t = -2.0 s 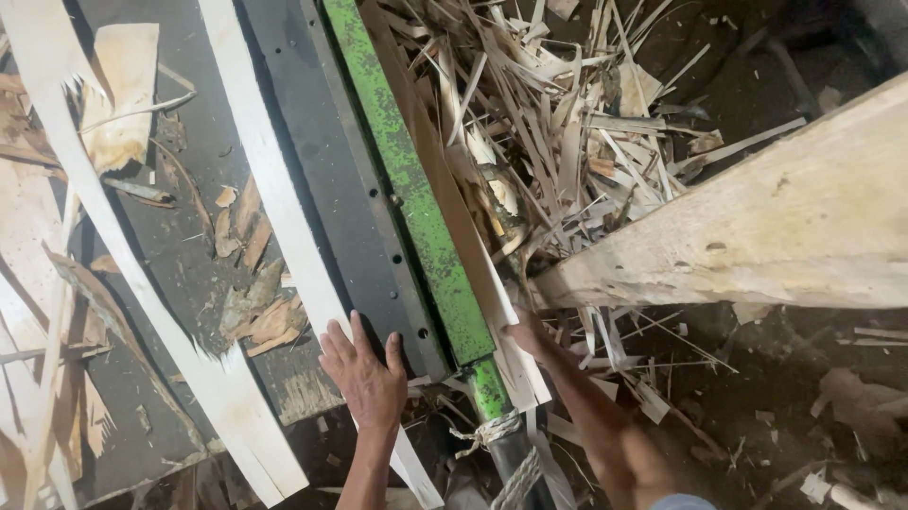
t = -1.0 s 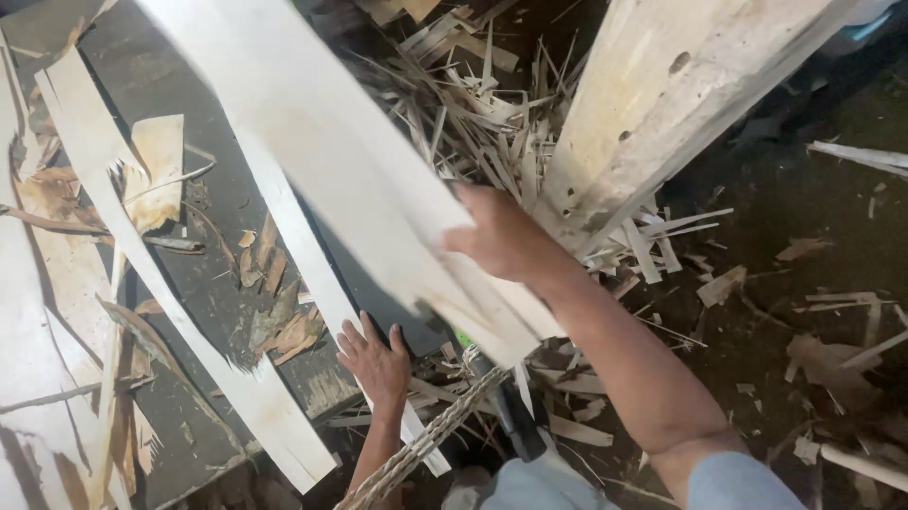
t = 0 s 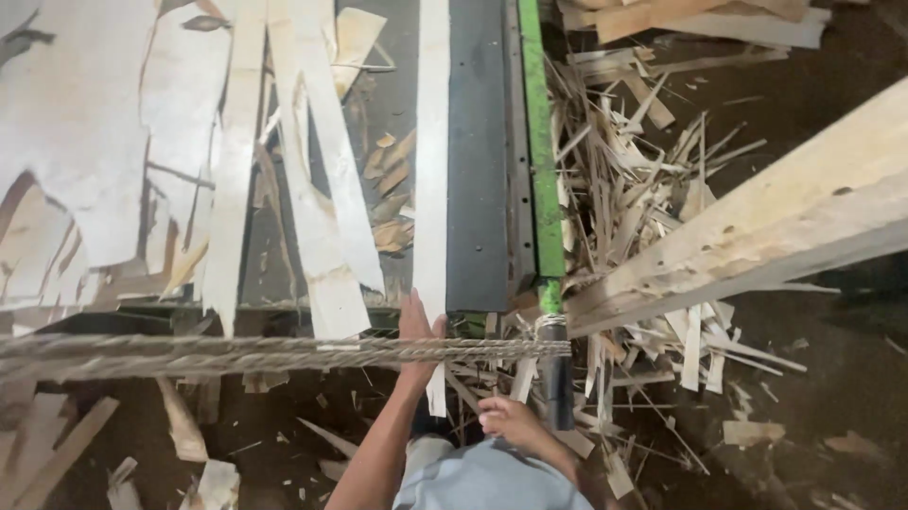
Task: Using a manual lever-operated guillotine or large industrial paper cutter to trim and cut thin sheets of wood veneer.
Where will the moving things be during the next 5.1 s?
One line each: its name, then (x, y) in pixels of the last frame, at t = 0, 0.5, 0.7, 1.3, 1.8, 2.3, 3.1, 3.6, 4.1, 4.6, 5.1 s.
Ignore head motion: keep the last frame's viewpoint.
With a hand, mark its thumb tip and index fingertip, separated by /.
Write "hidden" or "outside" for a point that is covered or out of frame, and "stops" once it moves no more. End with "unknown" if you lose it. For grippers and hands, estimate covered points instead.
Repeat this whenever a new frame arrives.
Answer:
green guillotine blade lever with black handle: (541, 142) (541, 142) (541, 142) (541, 142) (541, 174) (534, 185) (529, 170) (529, 176) (523, 180) (506, 156) (493, 152)
long straight pale veneer strip: (431, 184) (470, 198) (462, 199) (275, 229) (310, 261) (318, 252) (295, 226) (316, 234) (317, 236) (284, 195) (396, 235)
left hand: (443, 318)/(411, 291) (467, 294)/(473, 292) (464, 239)/(466, 234) (370, 245)/(363, 239) (398, 251)/(389, 248) (403, 247)/(397, 250) (388, 226)/(383, 227) (403, 230)/(391, 232) (407, 236)/(392, 235) (382, 234)/(380, 229) (309, 332)/(292, 324)
right hand: (484, 419)/(481, 405) (482, 382)/(481, 367) (498, 403)/(492, 387) (601, 312)/(605, 298) (556, 373)/(582, 319) (544, 381)/(577, 335) (555, 371)/(590, 322) (557, 370)/(589, 322) (538, 373)/(562, 349) (538, 374)/(561, 337) (533, 375)/(565, 347)

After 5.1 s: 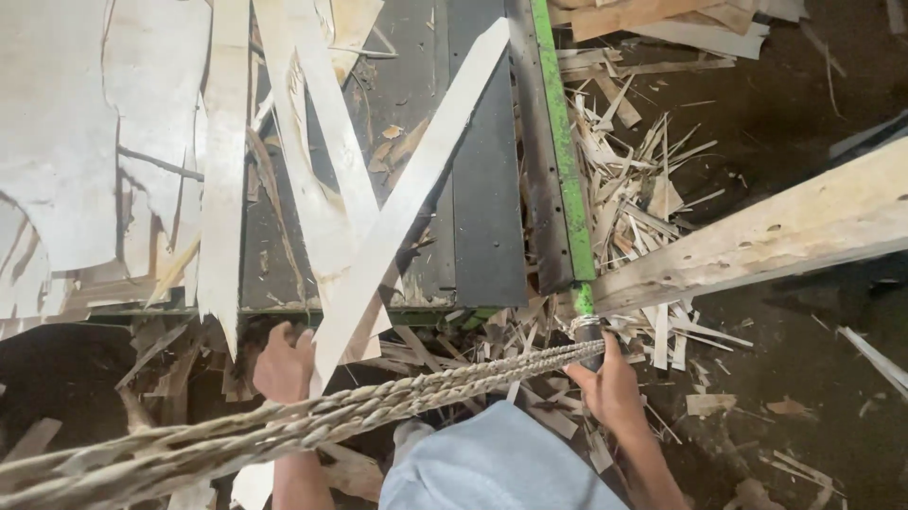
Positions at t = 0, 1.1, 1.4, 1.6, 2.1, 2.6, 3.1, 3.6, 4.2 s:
green guillotine blade lever with black handle: (563, 142) (511, 137) (486, 193) (468, 160) stops
long straight pale veneer strip: (390, 227) (309, 195) (249, 179) (247, 232) (181, 286) (120, 356) outside outside outside
pale veneer strip with split end: (333, 120) (333, 120) (333, 120) (333, 120) (333, 120) (333, 120) (333, 120) (272, 121) (260, 178)
left hand: (309, 334)/(287, 326) (313, 270)/(314, 263) (295, 251)/(293, 244) (288, 269)/(285, 261) (270, 324)/(261, 320) (234, 388)/(226, 386) outside (272, 369)/(277, 355) (328, 279)/(347, 274)
right hand: (565, 364)/(591, 335) (566, 361)/(580, 339) (595, 362)/(572, 343) (461, 390)/(465, 363) (457, 385)/(459, 396) (446, 358)/(445, 354) (170, 354)/(165, 300) (364, 289)/(388, 250) (400, 336)/(397, 328)

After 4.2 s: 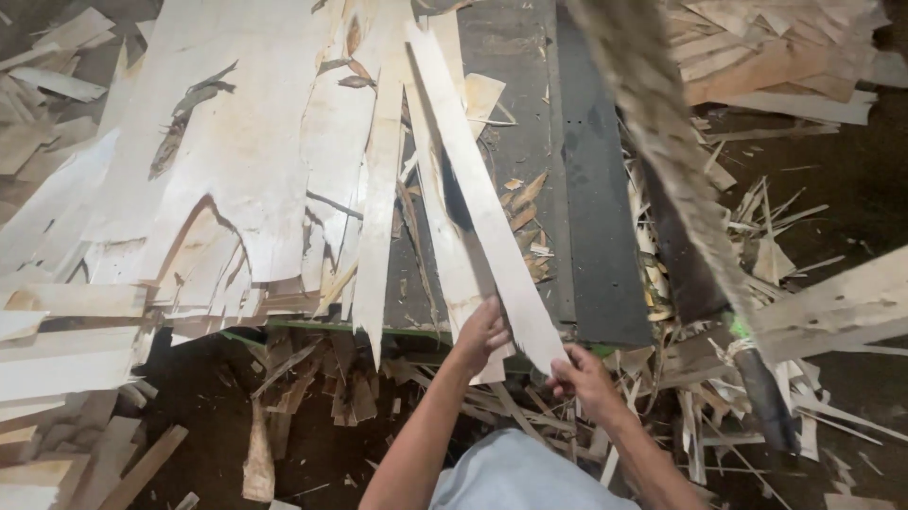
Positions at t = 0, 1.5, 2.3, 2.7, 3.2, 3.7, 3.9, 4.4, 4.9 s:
green guillotine blade lever with black handle: (688, 198) (749, 205) (732, 206) (731, 203) (724, 203) (718, 206) (718, 213) (703, 224) (756, 217)
pale veneer strip with split end: (482, 198) (459, 253) (521, 231) (498, 277) (476, 298) (431, 263) (437, 247) (439, 258) (461, 246)
left hand: (494, 299)/(501, 301) (542, 263)/(536, 264) (525, 307)/(520, 303) (427, 324)/(417, 324) (500, 280)/(510, 292) (486, 260)/(478, 259) (478, 254)/(472, 251) (509, 253)/(494, 255) (515, 251)/(504, 250)
right hand: (555, 361)/(548, 355) (766, 408)/(769, 382) (733, 412)/(742, 392) (742, 406)/(752, 390) (734, 405)/(763, 393) (732, 401)/(771, 380) (741, 407)/(760, 391) (722, 414)/(737, 395) (782, 393)/(800, 375)

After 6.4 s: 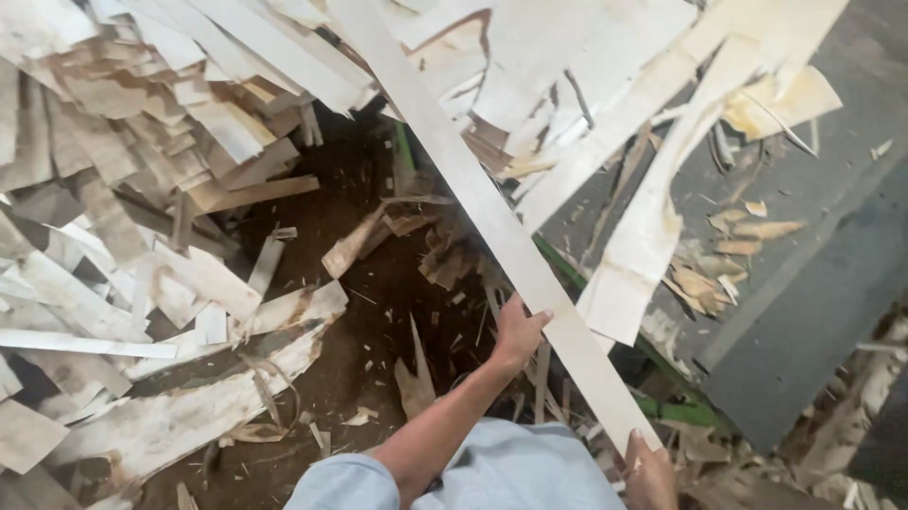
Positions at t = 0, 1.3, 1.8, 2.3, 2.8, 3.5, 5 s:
green guillotine blade lever with black handle: (882, 418) (882, 418) (882, 418) (882, 418) (882, 418) (893, 353) (883, 328)
pale veneer strip with split end: (482, 205) (249, 64) (249, 64) hidden hidden hidden hidden
cream veneer strip with pointed end: (624, 120) (624, 120) (574, 99) (636, 155) (569, 142) (561, 183) (665, 246)
left hand: (550, 312)/(543, 297) (536, 318)/(540, 320) (477, 225)/(466, 217) (543, 331)/(527, 345) (619, 265)/(616, 261) (631, 241)/(622, 238) (592, 270)/(580, 266)
right hand: (641, 427)/(632, 422) (557, 295)/(579, 291) (547, 296)/(572, 283) (568, 293)/(569, 279) (649, 422)/(659, 413) (760, 494)/(820, 479) (745, 480)/(758, 484)

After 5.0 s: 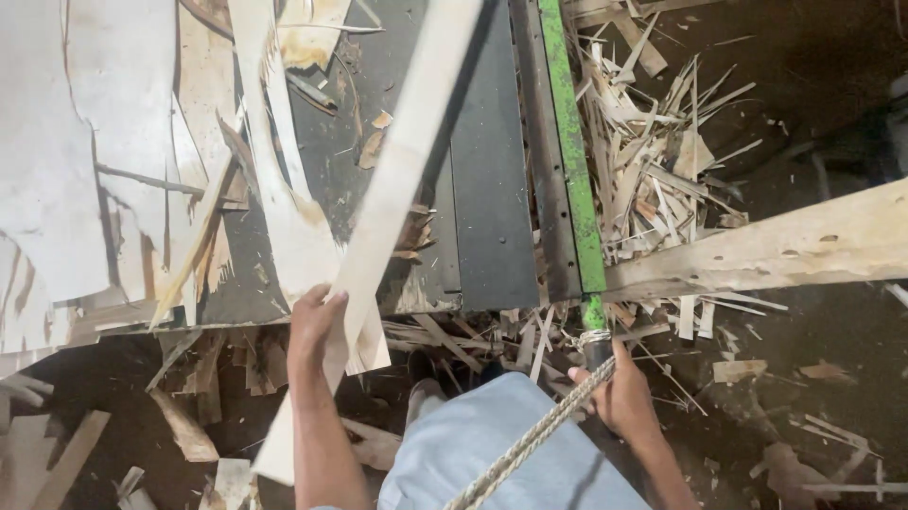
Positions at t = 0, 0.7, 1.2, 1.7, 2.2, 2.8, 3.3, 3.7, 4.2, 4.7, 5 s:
green guillotine blade lever with black handle: (572, 142) (565, 134) (558, 134) (554, 146) (550, 149) (534, 142) (570, 199) stops
cream veneer strip with pointed end: (386, 205) (357, 228) (280, 245) (283, 180) (280, 190) (225, 273) (241, 315) outside hidden hidden hidden
notched veneer strip with brown stain: (265, 156) (265, 156) (265, 156) (265, 156) (265, 156) (265, 156) (265, 156) (265, 156) (244, 162) (262, 151) (287, 158)
left hand: (344, 293)/(341, 289) (362, 242)/(383, 243) (338, 223)/(327, 227) (291, 188)/(279, 178) (295, 196)/(289, 194) (258, 276)/(245, 264) (290, 339)/(282, 330) (13, 477)/(36, 445) (308, 318)/(299, 312) (357, 337)/(349, 310) (346, 281)/(365, 269)
right hand: (571, 370)/(587, 356) (578, 375)/(600, 346) (579, 381)/(607, 350) (577, 384)/(598, 345) (556, 367)/(574, 350) (629, 366)/(591, 357) (513, 329)/(518, 326) (320, 382)/(323, 321) (447, 379)/(448, 362) (431, 330)/(422, 323) (446, 352)/(441, 318)

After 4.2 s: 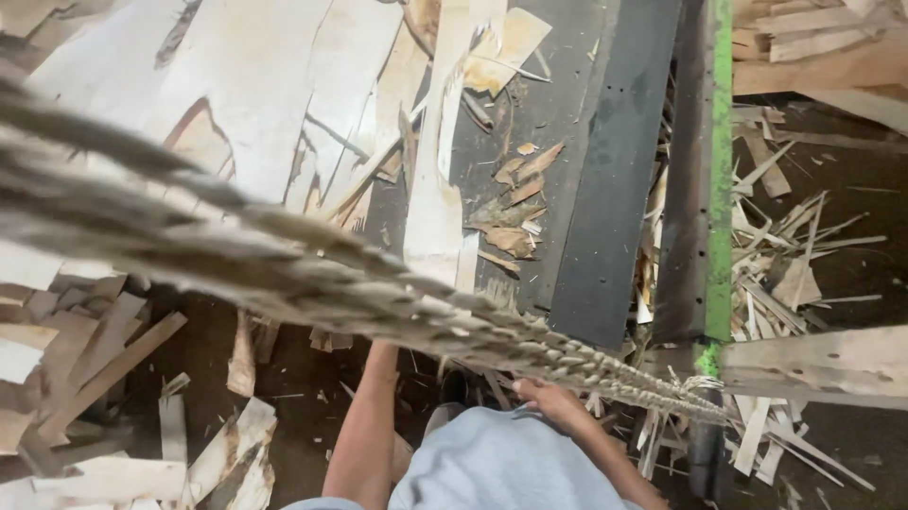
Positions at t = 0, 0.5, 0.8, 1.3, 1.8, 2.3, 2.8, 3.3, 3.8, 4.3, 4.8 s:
notched veneer strip with brown stain: (433, 149) (461, 141) (473, 154) (476, 191) (425, 192) (408, 214) (411, 228) (428, 222) (453, 224) (441, 210) (408, 202)
left hand: (428, 287)/(418, 282) (479, 310)/(475, 288) (485, 263)/(495, 262) (493, 174)/(500, 170) (423, 141)/(418, 153) (360, 163)/(353, 151) (408, 198)/(406, 191) (438, 209)/(443, 216) (431, 200)/(436, 200) (441, 188)/(432, 180) (380, 163)/(366, 154)
right hand: (522, 394)/(523, 382) (535, 335)/(522, 330) (544, 359)/(544, 330) (591, 414)/(590, 393) (647, 393)/(644, 378) (725, 382)/(711, 358) (623, 419)/(653, 424) (648, 415)/(658, 385) (617, 398)/(631, 366) (616, 434)/(614, 435) (630, 376)/(638, 371)

